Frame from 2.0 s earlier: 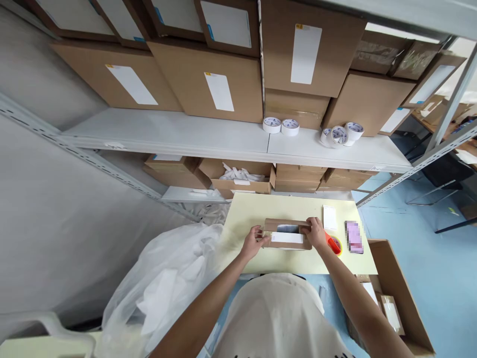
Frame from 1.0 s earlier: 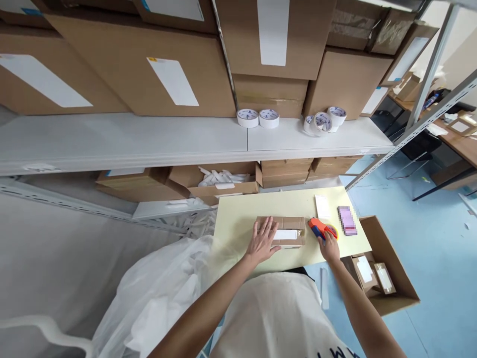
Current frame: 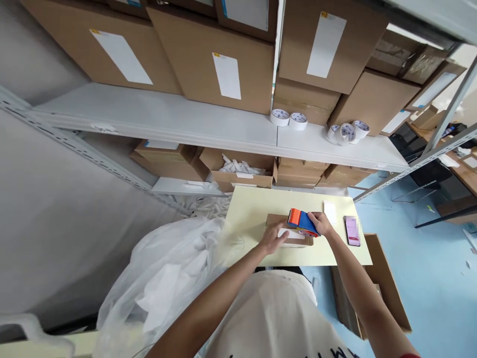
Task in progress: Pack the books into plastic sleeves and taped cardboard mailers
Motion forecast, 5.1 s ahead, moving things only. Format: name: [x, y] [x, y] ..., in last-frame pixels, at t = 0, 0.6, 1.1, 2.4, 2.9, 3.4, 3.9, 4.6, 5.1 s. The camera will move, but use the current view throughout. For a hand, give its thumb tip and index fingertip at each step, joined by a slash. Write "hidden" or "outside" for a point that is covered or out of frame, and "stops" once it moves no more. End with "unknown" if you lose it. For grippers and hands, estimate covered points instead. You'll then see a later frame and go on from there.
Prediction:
small cardboard mailer box: [289, 232] [287, 233] [286, 232] [290, 229] [292, 227] [291, 227] [300, 226] [290, 229] [287, 239]
orange and blue tape dispenser: [303, 222] [302, 225] [298, 227] [323, 228] [335, 231] [334, 230] [333, 229] [331, 238] [331, 238]
left hand: [289, 230]/[288, 220] [264, 220]/[263, 225] [264, 226]/[260, 222] [301, 252]/[296, 218] [313, 249]/[311, 222] [312, 247]/[313, 230] [310, 228]/[302, 211] [267, 226]/[266, 222] [268, 229]/[264, 221]
right hand: [307, 212]/[315, 223] [302, 216]/[312, 227] [299, 218]/[308, 228] [324, 223]/[327, 229] [334, 225]/[339, 231] unknown

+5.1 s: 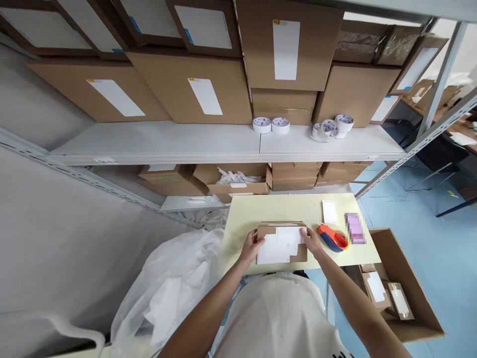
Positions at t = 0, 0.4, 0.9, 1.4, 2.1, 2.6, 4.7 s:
small cardboard mailer box: [282, 244] [279, 233] [280, 231] [291, 221] [303, 224] [294, 233] [283, 232]
orange and blue tape dispenser: [332, 238] [332, 238] [332, 238] [330, 237] [330, 244] [312, 261] [309, 282]
left hand: [263, 235]/[260, 227] [263, 239]/[258, 228] [263, 239]/[254, 228] [303, 225]/[302, 218] [322, 230]/[317, 232] [299, 229]/[295, 230] [293, 212]/[287, 209]
right hand: [302, 228]/[299, 228] [296, 236]/[300, 228] [300, 245]/[306, 236] [327, 244]/[329, 241] [335, 245]/[329, 258] [315, 260]/[307, 277] [317, 295]/[309, 265]

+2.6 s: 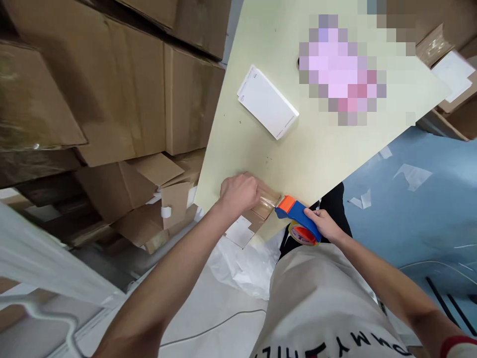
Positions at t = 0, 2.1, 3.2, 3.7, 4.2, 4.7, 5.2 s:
small cardboard mailer box: [249, 214] [239, 221] [222, 221] [224, 215] stops
orange and blue tape dispenser: [299, 219] [314, 227] [286, 209] [257, 174] [291, 222] [266, 179] [288, 217]
left hand: [255, 190]/[251, 196] [219, 184]/[217, 179] [224, 206]/[202, 194] [225, 204]/[202, 185] [219, 203]/[195, 189] [237, 215]/[213, 201] [239, 214]/[213, 199]
right hand: [304, 208]/[308, 226] [328, 237]/[305, 207] [292, 219]/[281, 189] [266, 188]/[247, 161] [298, 231]/[287, 202] [268, 189]/[255, 169] [298, 225]/[276, 208]

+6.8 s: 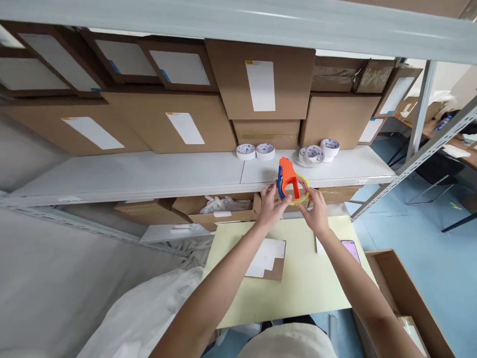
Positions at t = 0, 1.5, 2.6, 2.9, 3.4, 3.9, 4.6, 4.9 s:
small cardboard mailer box: [263, 259] [269, 281] [272, 274] stops
orange and blue tape dispenser: [291, 182] [293, 165] stops
white adhesive label: [320, 245] [320, 245] [320, 245] [320, 245] [320, 245] [328, 243] [328, 240] [332, 240]
right hand: [297, 203]/[303, 188] [287, 292]/[293, 271] [289, 293]/[288, 268] [292, 291]/[290, 269] [327, 257]/[321, 241] [332, 261]/[326, 263] [335, 256]/[330, 261] [331, 257]/[331, 241]

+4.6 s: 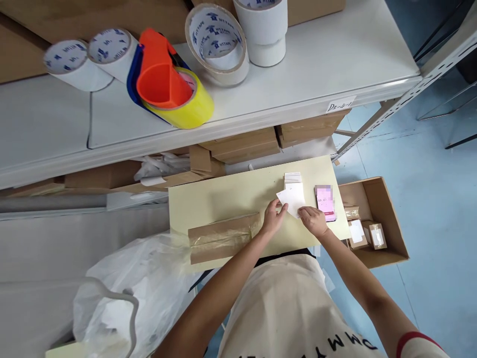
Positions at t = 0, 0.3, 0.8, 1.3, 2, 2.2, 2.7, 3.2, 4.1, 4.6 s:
white adhesive label: [291, 200] [292, 205] [274, 199] [269, 211] [251, 218] [243, 251] [188, 325] outside outside outside
left hand: [286, 204]/[282, 199] [284, 195]/[281, 197] [274, 197]/[269, 186] [282, 202]/[283, 209] [253, 198]/[255, 200] [227, 235]/[244, 226] [179, 339]/[198, 315] outside/[187, 342] outside outside
right hand: [302, 212]/[297, 215] [295, 216]/[297, 198] [287, 210]/[289, 212] [288, 209]/[288, 212] [280, 224]/[285, 200] [258, 243]/[270, 212] [194, 331]/[185, 327] [195, 346]/[187, 338] outside outside

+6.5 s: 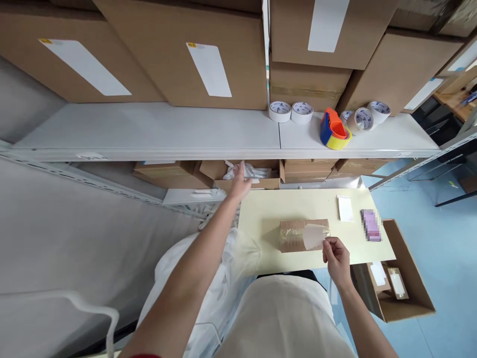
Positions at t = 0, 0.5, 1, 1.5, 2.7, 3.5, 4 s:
white adhesive label: [315, 236] [302, 232] [315, 244] [309, 236] stops
left hand: [259, 180]/[256, 167] [288, 242]/[295, 239] [303, 245]/[298, 245] [294, 236]/[287, 230] [304, 243]/[302, 229] [297, 246]/[296, 230] [291, 239]/[280, 223]
right hand: [325, 239]/[323, 245] [302, 242]/[300, 240] [331, 246]/[327, 243] [324, 237]/[320, 236] [314, 246]/[311, 230] [320, 249]/[320, 231] [322, 242]/[329, 227]

